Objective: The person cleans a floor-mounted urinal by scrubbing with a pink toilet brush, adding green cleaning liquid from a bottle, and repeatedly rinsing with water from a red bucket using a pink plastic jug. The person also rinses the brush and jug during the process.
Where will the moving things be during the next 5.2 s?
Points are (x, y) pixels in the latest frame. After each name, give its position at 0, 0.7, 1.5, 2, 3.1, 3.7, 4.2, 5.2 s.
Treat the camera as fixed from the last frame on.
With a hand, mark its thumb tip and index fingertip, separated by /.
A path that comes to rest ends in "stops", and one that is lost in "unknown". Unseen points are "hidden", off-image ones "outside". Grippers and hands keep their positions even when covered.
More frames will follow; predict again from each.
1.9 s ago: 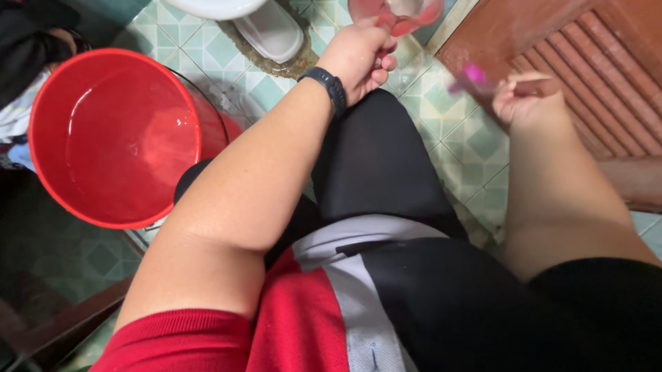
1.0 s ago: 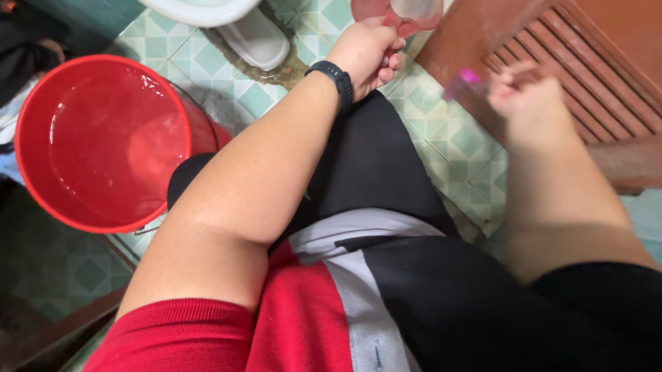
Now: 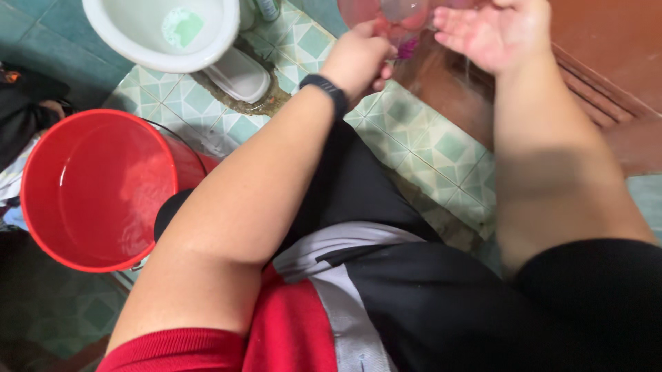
translucent pink plastic jug: (385, 12) (360, 39) (359, 43) (369, 55) (371, 51) (368, 45) (379, 42) (380, 48)
pink toilet brush: (412, 43) (412, 140) (413, 148) (410, 131) (446, 119) (440, 102) (450, 100) (479, 108)
left hand: (388, 46)/(397, 33) (361, 89)/(366, 69) (360, 92)/(365, 78) (368, 93)/(373, 90) (373, 98)/(373, 92) (377, 92)/(379, 82) (381, 91)/(383, 83) (386, 91)/(386, 88)
right hand: outside/(461, 13) (412, 136)/(408, 149) (415, 133)/(407, 137) (407, 120)/(402, 119) (435, 103)/(436, 104) (442, 87)/(438, 98) (434, 88)/(436, 90) (465, 96)/(469, 103)

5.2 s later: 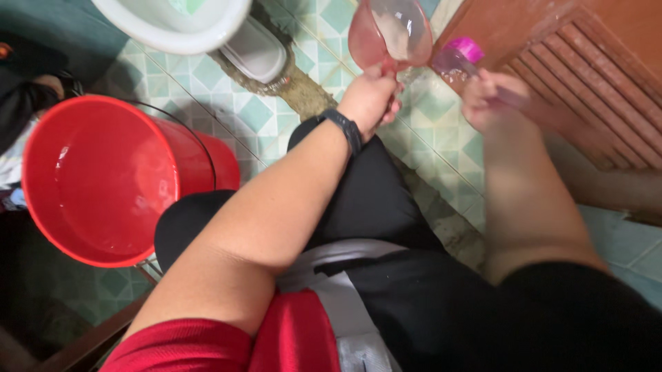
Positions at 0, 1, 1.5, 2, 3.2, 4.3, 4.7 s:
translucent pink plastic jug: (390, 34) (394, 42) (390, 38) (364, 39) (321, 20) (219, 48) (66, 205)
pink toilet brush: (499, 91) (515, 92) (526, 102) (524, 129) (472, 60) (416, 101) (443, 165)
left hand: (396, 84)/(397, 80) (395, 89)/(397, 87) (391, 89)/(394, 84) (396, 81)/(393, 79) (356, 76)/(342, 49) (223, 132)/(213, 86) (107, 250)/(99, 231)
right hand: (483, 78)/(488, 85) (503, 83)/(509, 90) (493, 89)/(501, 96) (487, 84)/(493, 93) (445, 36)/(441, 36) (413, 85)/(411, 88) (455, 170)/(445, 165)

